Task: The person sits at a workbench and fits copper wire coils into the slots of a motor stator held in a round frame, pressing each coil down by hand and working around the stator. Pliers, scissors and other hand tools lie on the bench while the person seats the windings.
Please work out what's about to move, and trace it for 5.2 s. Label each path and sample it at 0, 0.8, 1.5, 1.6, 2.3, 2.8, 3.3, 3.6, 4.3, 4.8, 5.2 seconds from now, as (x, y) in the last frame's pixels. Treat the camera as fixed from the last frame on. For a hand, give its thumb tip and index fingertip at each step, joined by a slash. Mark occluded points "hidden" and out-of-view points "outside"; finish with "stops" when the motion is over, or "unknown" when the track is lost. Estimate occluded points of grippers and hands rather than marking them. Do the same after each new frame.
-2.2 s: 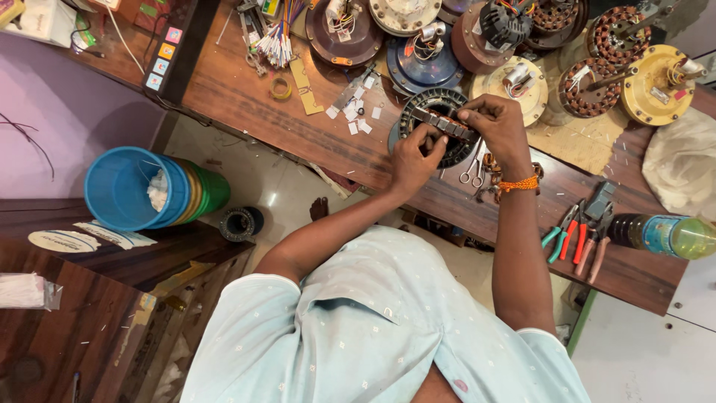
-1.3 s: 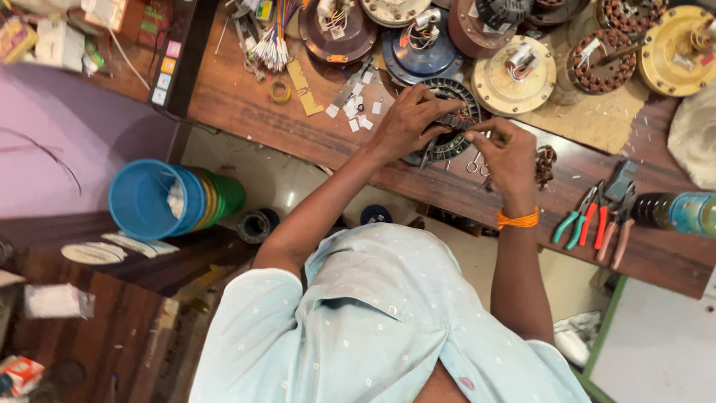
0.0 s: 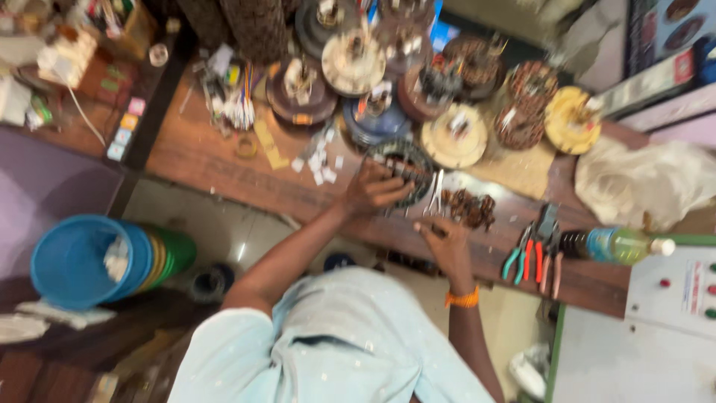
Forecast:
left hand: (399, 192)/(412, 185) (400, 195)/(402, 191) (403, 187)/(400, 192) (402, 184)/(399, 189) (406, 192)/(416, 162) (402, 198)/(410, 192) (408, 183)/(403, 182) (408, 181)/(402, 183) (406, 185)/(415, 165) (403, 198)/(406, 192) (404, 186)/(399, 188)
right hand: (417, 225)/(419, 218) (407, 226)/(407, 217) (416, 157)/(416, 156) (418, 156)/(420, 154) (420, 196)/(424, 192) (414, 209)/(416, 205) (427, 168)/(433, 168) (419, 153)/(422, 153) (420, 187)/(425, 185) (412, 218)/(415, 214) (430, 194)/(435, 190)

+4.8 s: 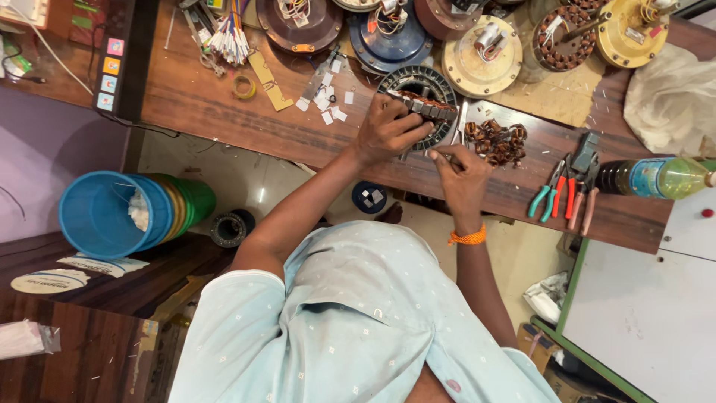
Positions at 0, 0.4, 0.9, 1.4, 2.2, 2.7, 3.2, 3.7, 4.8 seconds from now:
left hand: (424, 134)/(428, 126) (425, 119)/(419, 123) (427, 112)/(421, 114) (427, 120)/(438, 91) (425, 118)/(419, 118) (429, 112)/(424, 118) (425, 116)/(419, 120) (433, 118)/(440, 92) (423, 124)/(438, 112)
right hand: (435, 155)/(437, 151) (455, 127)/(461, 123) (444, 77)/(449, 74) (448, 121)/(451, 119) (458, 136)/(461, 134) (437, 75)/(439, 75) (444, 78)/(446, 77) (461, 90)/(464, 88) (431, 129)/(437, 129)

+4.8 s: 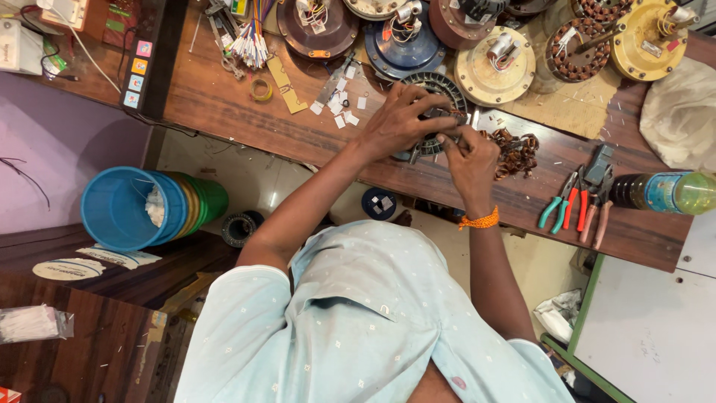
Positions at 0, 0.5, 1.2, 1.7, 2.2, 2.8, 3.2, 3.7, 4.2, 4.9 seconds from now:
left hand: (434, 131)/(450, 119) (436, 129)/(425, 132) (430, 117)/(424, 122) (432, 128)/(446, 104) (432, 140)/(437, 131) (433, 120)/(428, 124) (438, 125)/(441, 106) (434, 135)/(446, 122) (439, 135)/(436, 129) (435, 123)/(429, 119)
right hand: (442, 136)/(448, 137) (462, 155)/(463, 152) (455, 89)/(458, 86) (448, 132)/(454, 130) (446, 159)/(448, 156) (447, 88)/(450, 86) (469, 105)/(473, 105) (440, 137)/(444, 137) (460, 151)/(465, 146) (468, 97)/(472, 96)

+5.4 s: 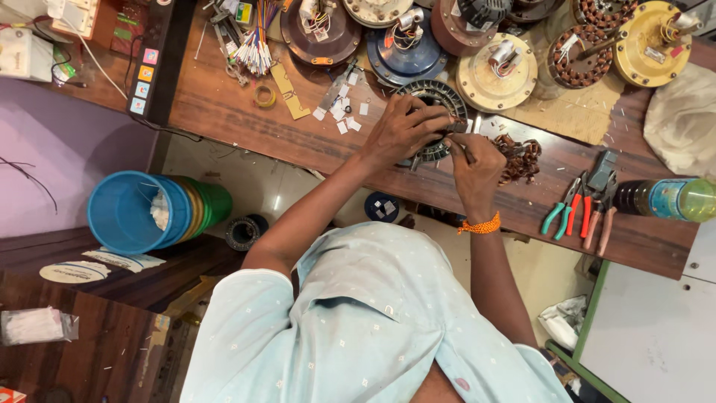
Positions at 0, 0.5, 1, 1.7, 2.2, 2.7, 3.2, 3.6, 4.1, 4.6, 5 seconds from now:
left hand: (439, 138)/(450, 118) (436, 145)/(445, 136) (441, 139)/(438, 134) (430, 124)/(422, 126) (429, 142)/(439, 129) (436, 131)/(431, 133) (435, 127)/(426, 132) (444, 132)/(454, 104) (439, 149)/(443, 140) (437, 130)/(432, 131) (436, 123)/(426, 127)
right hand: (447, 139)/(453, 135) (445, 145)/(449, 144) (462, 153)/(467, 147) (467, 109)/(471, 107) (442, 141)/(447, 140) (465, 150)/(470, 143) (460, 88)/(464, 86) (465, 135)/(470, 132) (444, 153)/(448, 154) (452, 111)/(458, 106) (462, 97)/(466, 95)

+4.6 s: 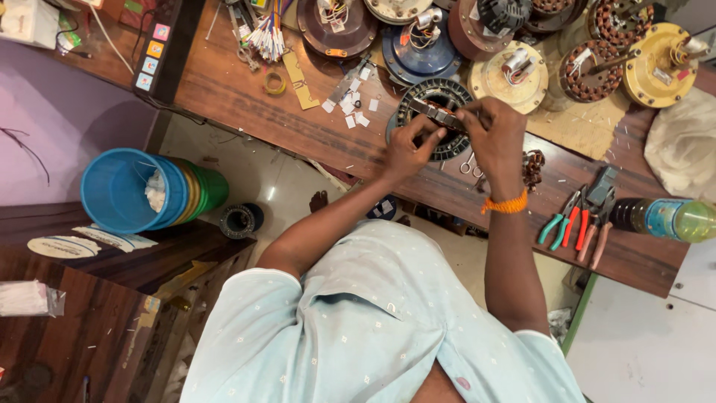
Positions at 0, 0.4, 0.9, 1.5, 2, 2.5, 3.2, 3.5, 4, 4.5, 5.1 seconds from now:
left hand: (445, 134)/(439, 134) (443, 127)/(434, 129) (436, 140)/(453, 129) (455, 140)/(456, 131) (447, 134)/(442, 134) (445, 123)/(443, 127) (443, 140)/(456, 128) (446, 142)/(458, 134) (449, 131)/(447, 131) (449, 131)/(445, 136) (445, 133)/(438, 133)
right hand: (461, 115)/(467, 111) (471, 103)/(476, 101) (453, 141)/(460, 141) (462, 141)/(469, 142) (470, 153)/(477, 148) (465, 96)/(466, 95) (451, 141)/(457, 139) (465, 160)/(471, 158) (466, 108)/(472, 106) (472, 107)/(476, 109) (459, 137)/(463, 140)

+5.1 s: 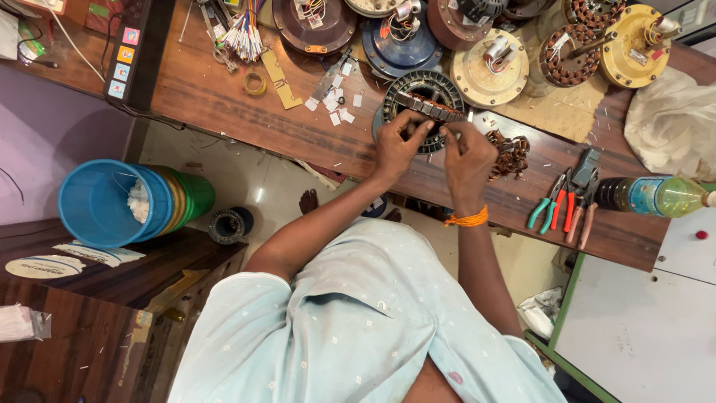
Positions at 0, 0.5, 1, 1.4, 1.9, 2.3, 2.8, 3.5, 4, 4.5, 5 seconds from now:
left hand: (430, 124)/(423, 125) (437, 136)/(436, 129) (428, 119)/(428, 119) (433, 112)/(432, 113) (433, 115)/(431, 117) (434, 132)/(443, 123) (431, 125)/(432, 120) (434, 112)/(432, 116) (433, 118)/(429, 118) (438, 136)/(439, 131) (433, 112)/(426, 118)
right hand: (444, 127)/(449, 130) (450, 158)/(452, 157) (446, 88)/(450, 86) (463, 93)/(468, 94) (452, 119)/(459, 120) (442, 137)/(444, 139) (455, 106)/(462, 103) (465, 101)/(468, 100) (440, 126)/(444, 128) (450, 155)/(453, 151) (451, 85)/(455, 80)

